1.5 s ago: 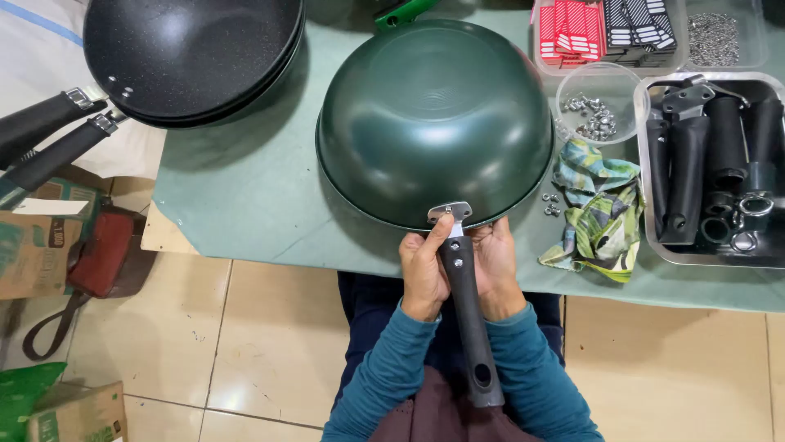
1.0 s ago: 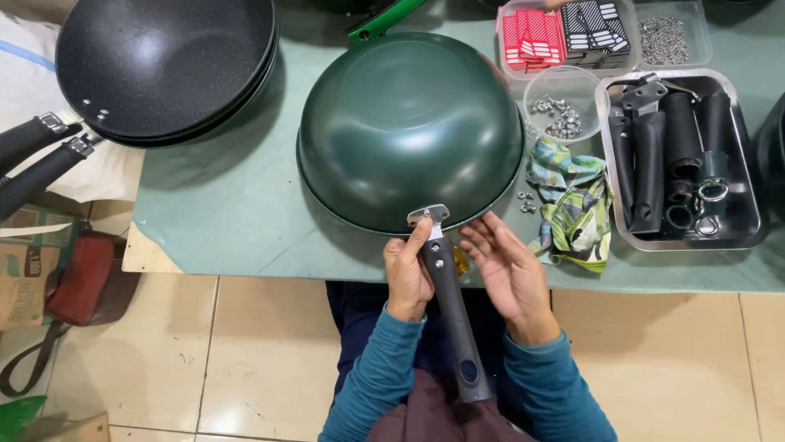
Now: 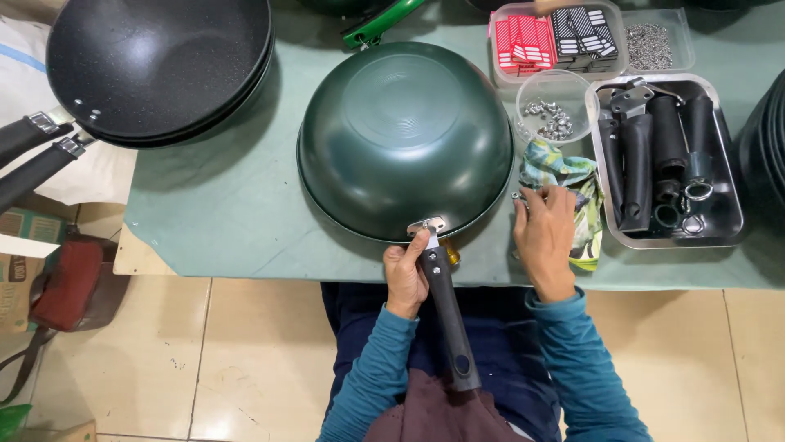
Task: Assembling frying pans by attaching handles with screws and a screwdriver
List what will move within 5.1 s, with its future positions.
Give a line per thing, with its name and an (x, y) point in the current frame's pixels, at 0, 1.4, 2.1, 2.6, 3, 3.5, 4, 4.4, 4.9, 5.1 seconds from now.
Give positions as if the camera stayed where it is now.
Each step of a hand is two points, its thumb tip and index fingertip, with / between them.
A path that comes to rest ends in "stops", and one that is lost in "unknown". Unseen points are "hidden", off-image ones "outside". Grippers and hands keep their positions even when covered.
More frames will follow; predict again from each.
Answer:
right hand: (518, 199)/(523, 191) (422, 227)/(422, 223) (422, 229)/(423, 224) (420, 231)/(413, 226) (419, 225)/(419, 225) (417, 223)/(424, 226) (414, 227)/(417, 227) (422, 230)/(417, 228) (417, 229)/(417, 227) (423, 226)/(427, 227)

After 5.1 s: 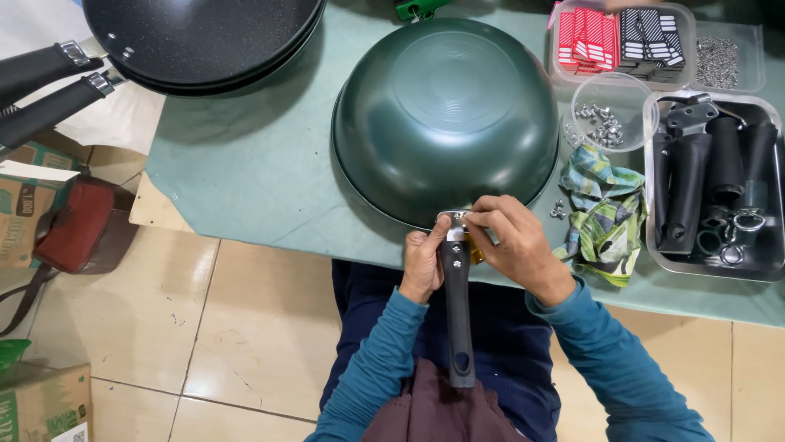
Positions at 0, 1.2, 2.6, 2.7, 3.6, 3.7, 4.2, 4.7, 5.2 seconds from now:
right hand: (464, 217)/(469, 218) (461, 220)/(457, 215) (454, 218)/(459, 205) (464, 218)/(453, 213) (459, 223)/(466, 219) (462, 219)/(455, 213) stops

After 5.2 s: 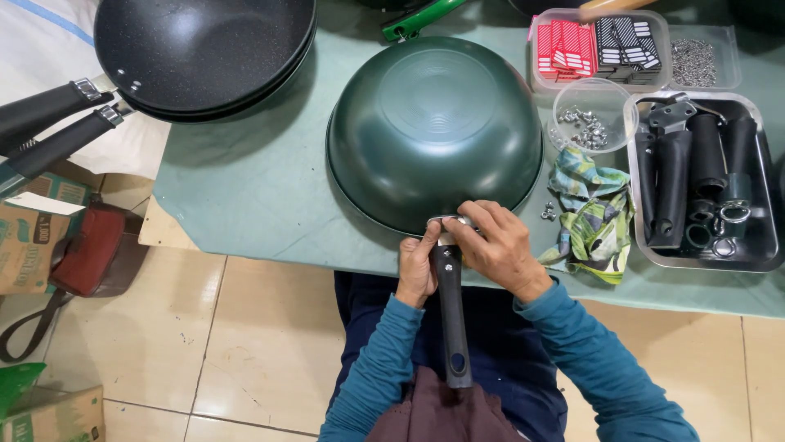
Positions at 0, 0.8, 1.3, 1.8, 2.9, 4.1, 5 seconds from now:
dark green wok: (434, 135) (435, 134) (435, 134) (436, 136) (435, 135) (437, 134) (450, 118)
small silver nut: hidden hidden (446, 223) (446, 223) (445, 221) hidden (449, 190)
left hand: (436, 224)/(444, 225) (435, 223)/(443, 227) (437, 222)/(444, 231) (438, 223)/(444, 227) (437, 219)/(444, 234) (435, 227)/(442, 227) (438, 188)/(451, 218)
right hand: (454, 223)/(446, 221) (448, 220)/(446, 221) (532, 198)/(531, 196) (541, 214)/(541, 209) (488, 234)/(486, 223) (450, 224)/(445, 221) (479, 220)/(478, 211)

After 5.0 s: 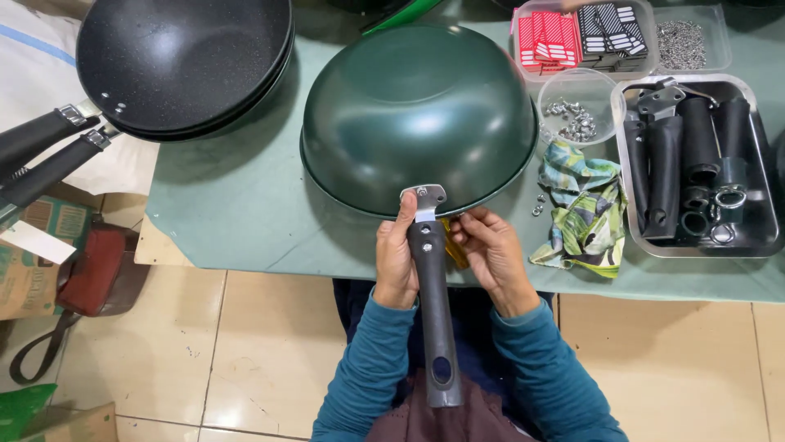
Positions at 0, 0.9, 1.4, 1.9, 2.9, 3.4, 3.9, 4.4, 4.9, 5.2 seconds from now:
black pan handle with metal bracket: (434, 298) (427, 291) (431, 293) (433, 295) (454, 297) (451, 298) (446, 297) stops
small silver nut: (423, 192) (417, 189) (420, 190) (422, 195) (441, 209) (437, 209) (435, 209) (432, 205) stops
small silver nut: hidden hidden hidden hidden hidden hidden (529, 206) (521, 208) (442, 210) (440, 210)
left hand: (413, 191)/(427, 220) (408, 191)/(422, 208) (409, 196)/(422, 206) (414, 194)/(426, 215) (440, 206)/(449, 232) (435, 208)/(444, 239) (429, 212)/(436, 232) (430, 204)/(436, 235) (425, 201)/(435, 221) (424, 197)/(437, 214)
right hand: (463, 218)/(462, 210) (437, 194)/(445, 170) (435, 205)/(440, 181) (440, 210)/(443, 186) (477, 249)/(483, 198) (545, 210)/(532, 196) (533, 208)/(531, 201) (513, 209)/(517, 200) (446, 213)/(448, 206) (442, 210)/(450, 206)

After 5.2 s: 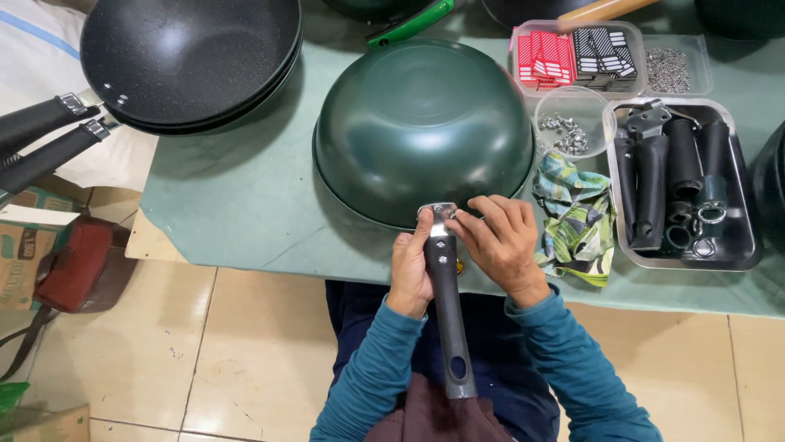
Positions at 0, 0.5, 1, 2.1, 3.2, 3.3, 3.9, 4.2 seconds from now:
left hand: (433, 202)/(445, 219) (431, 204)/(441, 231) (430, 205)/(435, 235) (431, 205)/(433, 232) (436, 216)/(438, 229) (437, 217)/(438, 225) (413, 225)/(415, 246) (419, 223)/(420, 247)
right hand: (450, 216)/(459, 212) (455, 217)/(451, 211) (459, 217)/(457, 211) (454, 231)/(454, 212) (533, 216)/(535, 209) (525, 216)/(532, 208) (523, 217)/(529, 216) (546, 202)/(541, 197)

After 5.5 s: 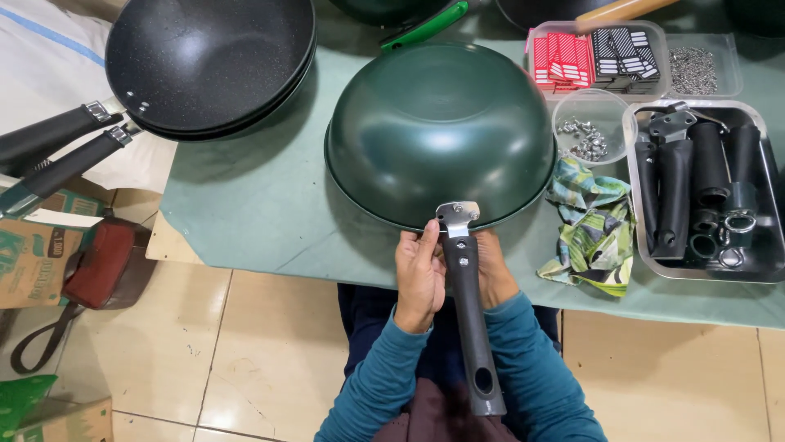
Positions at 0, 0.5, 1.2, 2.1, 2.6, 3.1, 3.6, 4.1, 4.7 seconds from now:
small silver nut: (457, 207) (459, 209) (461, 214) (455, 225) hidden hidden hidden hidden hidden
small silver nut: hidden hidden hidden (495, 253) (428, 241) (432, 241) (432, 241) (429, 243) hidden
left hand: (433, 223)/(431, 219) (434, 224)/(431, 213) (436, 228)/(439, 227) (433, 237)/(434, 235) (430, 236)/(433, 234) (430, 235)/(433, 238) (431, 236)/(435, 240) (430, 235)/(435, 239) (431, 239)/(438, 247)
right hand: (450, 220)/(453, 206) (450, 221)/(454, 207) (445, 217)/(454, 202) (496, 258)/(493, 242) (432, 239)/(434, 240) (428, 234)/(445, 238) (426, 239)/(446, 238) (426, 243)/(441, 241) (424, 240)/(438, 247)

